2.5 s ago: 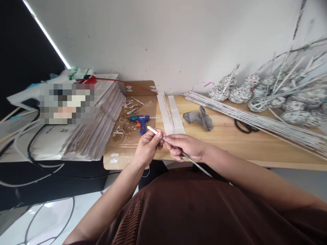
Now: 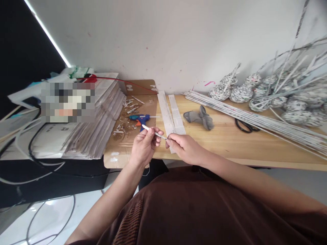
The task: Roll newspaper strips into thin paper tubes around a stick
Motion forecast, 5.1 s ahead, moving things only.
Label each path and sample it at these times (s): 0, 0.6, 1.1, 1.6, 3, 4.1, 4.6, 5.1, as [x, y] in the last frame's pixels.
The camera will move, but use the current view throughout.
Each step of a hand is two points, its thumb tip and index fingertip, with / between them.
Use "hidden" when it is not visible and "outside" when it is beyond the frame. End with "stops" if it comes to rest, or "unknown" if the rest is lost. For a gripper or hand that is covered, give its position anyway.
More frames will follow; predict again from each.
rolled newspaper tube: [165, 139] [167, 138] [169, 141] [169, 140] [174, 142] hidden hidden hidden
left hand: [155, 129]/[158, 131] [164, 132]/[166, 135] [166, 136]/[164, 133] [171, 139]/[169, 137] [159, 133]/[159, 131] [171, 141]/[169, 147] [173, 141]/[176, 143] [185, 125]/[191, 119]
right hand: [166, 141]/[170, 148] [172, 143]/[175, 149] [173, 143]/[173, 152] [174, 145]/[176, 151] [186, 148]/[185, 157] [200, 109]/[199, 108] [196, 117]/[199, 116] [193, 123]/[192, 122]

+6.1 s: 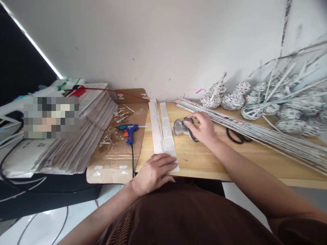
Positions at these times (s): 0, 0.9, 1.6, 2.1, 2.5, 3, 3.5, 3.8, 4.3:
crumpled grey cloth: [185, 128] [189, 117] stops
paper strip with green print: hidden [165, 139] [177, 135] [176, 119] [175, 109] [175, 107] [171, 115] [165, 114] [164, 116]
newspaper strip with black text: [168, 135] [168, 135] [168, 135] [177, 150] [176, 150] [170, 144] [160, 147] [154, 140] [150, 136]
left hand: [174, 181]/[178, 166] [154, 142]/[152, 142] [163, 146]/[162, 134] [161, 119]/[158, 113] [165, 115]/[158, 110] [158, 109]/[154, 106] [163, 109]/[161, 109] [155, 104]/[154, 104] [154, 97]/[155, 99]
right hand: [188, 122]/[189, 119] [174, 137]/[170, 131] [175, 123]/[177, 128] [192, 106]/[185, 114] [200, 105]/[192, 105] [197, 106]/[190, 106] [197, 107]/[188, 104] [194, 108]/[186, 105] [192, 109]/[184, 111]

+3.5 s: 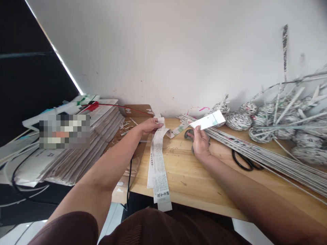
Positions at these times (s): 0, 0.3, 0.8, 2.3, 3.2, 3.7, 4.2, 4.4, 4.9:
paper strip with green print: [172, 133] [167, 131] [166, 133] [169, 138] [178, 164] [149, 171] [145, 188] [144, 192] [154, 177]
newspaper strip with black text: [159, 165] [155, 156] [151, 152] [155, 148] [154, 142] stops
thin rolling stick: hidden hidden hidden hidden hidden hidden [82, 229] [78, 230] [140, 144]
left hand: [165, 125]/[164, 125] [158, 119]/[158, 119] [158, 113]/[159, 115] [152, 145]/[153, 141] [176, 188]/[173, 184] unknown
right hand: [198, 127]/[190, 123] [195, 127]/[188, 123] [193, 128]/[185, 129] [191, 129]/[186, 132] [190, 129]/[183, 131] [191, 129]/[183, 134] [172, 146]/[175, 150] stops

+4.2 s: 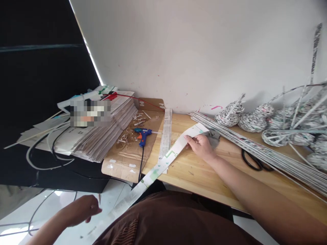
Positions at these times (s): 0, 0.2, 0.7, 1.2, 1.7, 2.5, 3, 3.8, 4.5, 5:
crumpled grey cloth: [213, 139] [213, 139] [213, 139] [213, 139] [213, 139] [213, 139] [213, 139] [213, 139] [205, 141] [200, 138]
paper strip with green print: [156, 171] [155, 175] [164, 164] [167, 160] [181, 156] [181, 158] [180, 157] [173, 162] [162, 155] [166, 159]
thin rolling stick: [100, 199] [100, 196] [156, 131] [156, 121] hidden hidden hidden hidden hidden hidden
left hand: [103, 206]/[95, 216] [121, 169]/[118, 180] [156, 132]/[169, 145] [151, 117]/[177, 120] [176, 125]/[203, 138] [181, 121]/[207, 140] [178, 124]/[195, 136] [186, 135]/[187, 138] [185, 128]/[185, 128] [186, 125]/[188, 127]
right hand: [184, 137]/[185, 143] [184, 138]/[185, 143] [184, 138]/[184, 143] [186, 137]/[185, 143] [180, 152]/[179, 158] [178, 161]/[176, 165] [178, 158]/[176, 161] [180, 148]/[183, 155] [199, 134]/[199, 135] [193, 132]/[192, 130]

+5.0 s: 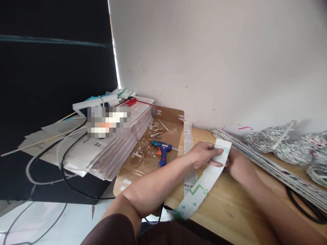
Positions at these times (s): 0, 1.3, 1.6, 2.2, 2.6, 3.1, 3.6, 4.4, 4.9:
crumpled grey cloth: [228, 162] hidden hidden [264, 170] stops
left hand: [226, 151]/[228, 153] [223, 148]/[220, 150] [224, 148]/[221, 150] [225, 150]/[223, 152] [226, 152]/[222, 153] [224, 150]/[221, 153] [224, 153]/[222, 155] stops
right hand: [224, 155]/[220, 152] [223, 147]/[217, 149] [226, 149]/[217, 149] [227, 151]/[215, 149] [224, 151]/[215, 149] stops

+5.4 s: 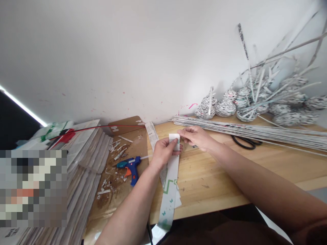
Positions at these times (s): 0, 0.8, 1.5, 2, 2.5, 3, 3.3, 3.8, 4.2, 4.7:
crumpled grey cloth: [193, 145] [193, 145] [188, 131] [191, 137] [194, 143] [188, 144] [185, 145] [187, 139] [193, 146] [193, 146]
left hand: [179, 139]/[181, 141] [180, 138]/[181, 141] [177, 136]/[178, 139] [174, 138]/[178, 141] [178, 138]/[179, 141] [172, 136]/[177, 141] [175, 135]/[176, 138] [177, 136]/[178, 140] [182, 139]/[183, 142] [180, 138]/[181, 141]
right hand: [177, 132]/[181, 137] [178, 131]/[182, 136] [187, 126]/[187, 131] [172, 149]/[164, 148] unknown

